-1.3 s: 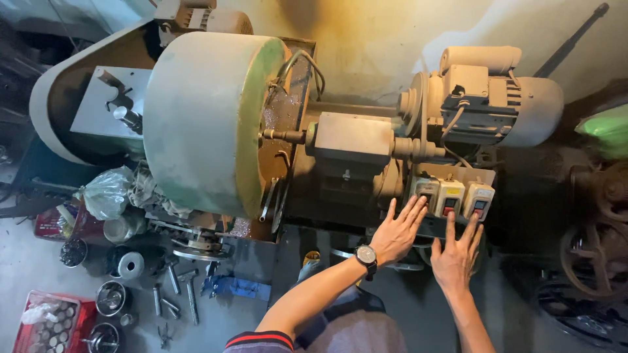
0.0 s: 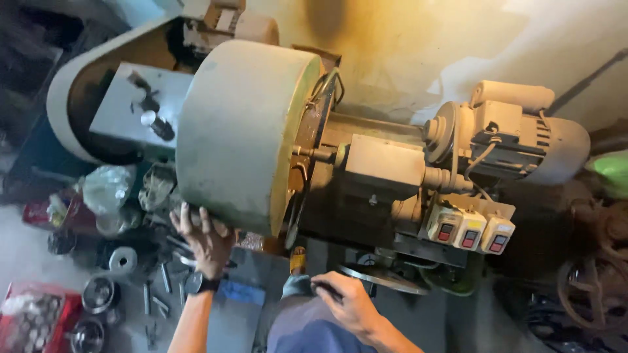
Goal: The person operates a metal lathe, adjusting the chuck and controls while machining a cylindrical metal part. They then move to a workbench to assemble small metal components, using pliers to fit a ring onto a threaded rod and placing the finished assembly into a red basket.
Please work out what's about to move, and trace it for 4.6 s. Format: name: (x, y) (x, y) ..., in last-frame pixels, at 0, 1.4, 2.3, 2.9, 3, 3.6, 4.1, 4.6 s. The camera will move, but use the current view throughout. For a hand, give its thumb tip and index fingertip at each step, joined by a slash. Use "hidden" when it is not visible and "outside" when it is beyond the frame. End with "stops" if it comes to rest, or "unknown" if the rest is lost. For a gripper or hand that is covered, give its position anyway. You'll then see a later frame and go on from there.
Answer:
curved metal chuck guard: (245, 137) (286, 59) stops
splined steel cylinder: hidden (310, 255) hidden hidden hidden hidden (229, 242) (239, 235)
large spoked handwheel: (385, 277) (385, 277) (373, 277) (376, 284) (372, 279) stops
left hand: (229, 223)/(200, 208) (302, 223)/(321, 191) (350, 275)/(354, 260) (355, 270)/(358, 258) (357, 271)/(360, 259) (217, 195)/(218, 189) (156, 146)/(142, 134) (231, 252)/(239, 225)
right hand: (318, 293)/(314, 283) (315, 261)/(314, 257) (331, 289)/(331, 281) (345, 294)/(347, 295) (333, 297)/(335, 296) (362, 313)/(370, 308) (238, 254)/(243, 246) (245, 250)/(253, 232)

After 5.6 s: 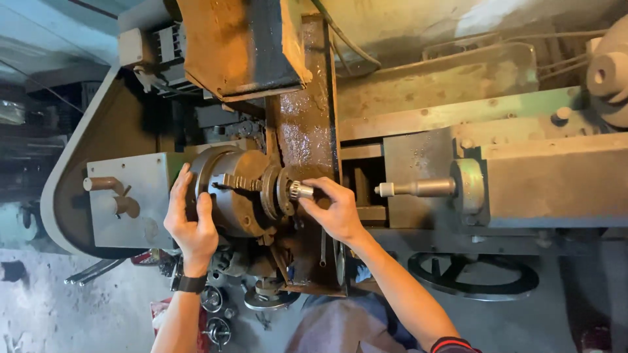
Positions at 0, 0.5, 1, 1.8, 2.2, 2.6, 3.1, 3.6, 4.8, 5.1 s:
splined steel cylinder: (302, 190) (296, 186) (293, 187) (298, 192) (317, 204) stops
round lathe chuck: (228, 191) (231, 190) (229, 190) (231, 195) (241, 204) (241, 204) (241, 204) (241, 204) (251, 213) (259, 204)
grooved metal pulley: (278, 191) (280, 190) (280, 191) (281, 193) (287, 187) (290, 186) (289, 186) (287, 185) (304, 203) (311, 195)
long spoon-shaped metal tool: (339, 255) (339, 255) (339, 255) (339, 255) (339, 255) (339, 255) (339, 255) (339, 255) (339, 255) (352, 264)
left hand: (202, 194)/(189, 173) (206, 194)/(193, 173) (206, 195)/(192, 174) (223, 207)/(214, 189) (295, 243)/(305, 211) (296, 225)/(305, 206) (300, 226)/(308, 207) (297, 225)/(303, 205) (220, 212)/(185, 195) (218, 211)/(189, 194)
right hand: (303, 202)/(305, 183) (298, 199)/(299, 178) (296, 198)/(298, 179) (308, 181)/(304, 167) (302, 146)/(278, 172) (300, 146)/(278, 172) (291, 153)/(279, 173) (289, 156)/(279, 174) (353, 273)/(365, 255) (350, 291)/(368, 273)

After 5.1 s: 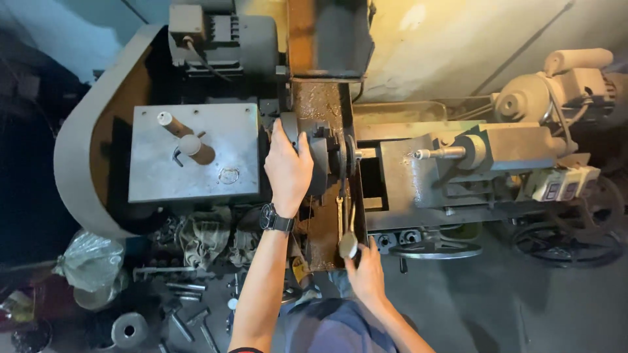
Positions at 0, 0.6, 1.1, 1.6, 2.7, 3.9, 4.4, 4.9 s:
long spoon-shaped metal tool: (349, 233) (359, 210) (355, 261) (341, 210) (356, 236) (337, 221) (359, 230) (359, 230)
dirty beige rag: (216, 241) (216, 241) (216, 241) (216, 241) (216, 241) (216, 241) (187, 322) (227, 326)
left hand: (302, 135)/(277, 119) (300, 138)/(278, 119) (355, 141)/(354, 110) (353, 151)/(356, 143) (367, 149)/(366, 145) (204, 200)/(178, 185) unknown
right hand: (346, 258)/(362, 241) (363, 233)/(369, 231) (370, 278)/(349, 270) (338, 217)/(330, 210) (367, 253)/(361, 257) (318, 250)/(317, 234) (241, 274)/(237, 266) (224, 341)/(209, 291)

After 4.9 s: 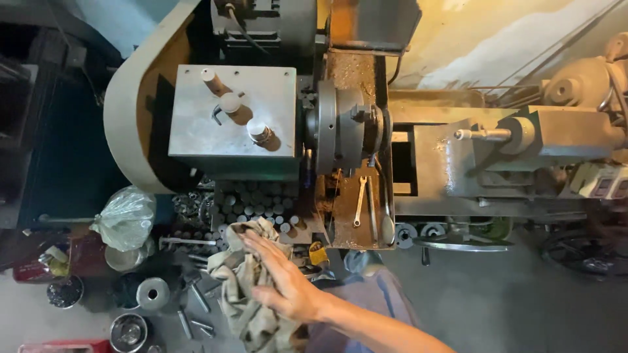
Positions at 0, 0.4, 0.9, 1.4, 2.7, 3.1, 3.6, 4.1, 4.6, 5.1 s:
round lathe chuck: (339, 127) (339, 127) (339, 127) (307, 135) (318, 127) (318, 135) stops
grooved metal pulley: (379, 130) (379, 130) (379, 130) (343, 137) (361, 134) stops
dirty beige rag: (253, 286) (261, 283) (246, 211) stops
thin flat scraper: hidden hidden hidden hidden hidden hidden hidden hidden (536, 171) (590, 201)
left hand: (274, 339)/(262, 323) (295, 279)/(280, 264) (277, 209)/(253, 192) (314, 83)/(295, 80) (326, 91)/(313, 75) (368, 145)/(362, 137) (520, 245)/(523, 224) (524, 251)/(523, 234) (507, 246)/(505, 230) (475, 236)/(472, 224)
right hand: (256, 293)/(243, 245) (299, 288)/(294, 270) (348, 231)/(350, 211) (386, 203)/(382, 195) (388, 197)/(383, 194) (429, 201)/(426, 197) (600, 205)/outside (588, 200)/outside (528, 170)/(528, 168) (589, 207)/(585, 208)

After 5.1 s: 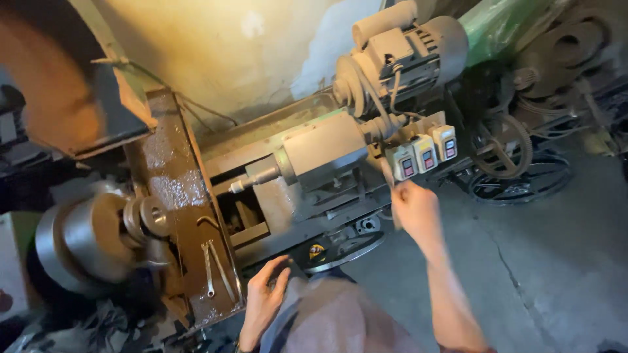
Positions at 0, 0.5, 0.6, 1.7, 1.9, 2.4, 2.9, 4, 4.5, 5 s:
thin flat scraper: (390, 186) (304, 272) (280, 268) (197, 279) (182, 270) (221, 257) (219, 231) (161, 224) (166, 228) (176, 222)
left hand: (288, 271)/(286, 257) (290, 263)/(295, 254) (273, 267)/(276, 260) (201, 331)/(211, 322) (191, 338)/(200, 329) (182, 327)/(189, 318) (179, 282)/(183, 274) (4, 270)/outside (1, 271)/outside outside
right hand: (389, 192)/(391, 193) (312, 265)/(310, 266) (294, 271)/(289, 269) (206, 285)/(206, 281) (193, 280)/(193, 276) (232, 267)/(231, 264) (231, 241)/(226, 238) (172, 234)/(156, 222) (175, 235)/(153, 224) (183, 237)/(166, 226)

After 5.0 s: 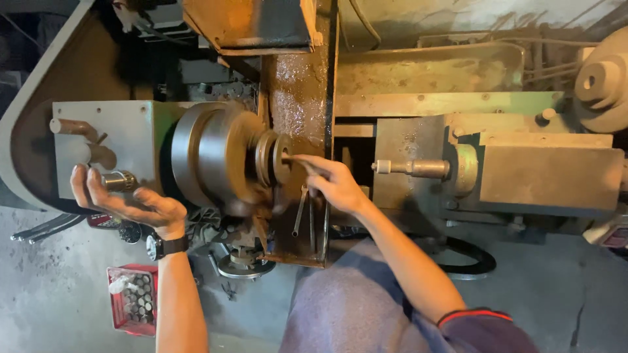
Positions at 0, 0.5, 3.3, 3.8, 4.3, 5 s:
thin flat scraper: (304, 165) (337, 195) outside hidden hidden hidden
right hand: (309, 187)/(292, 165) (359, 206)/(350, 209) (615, 251)/(625, 253) (573, 207)/(587, 208) (427, 250)/(430, 227) (380, 239)/(380, 221)

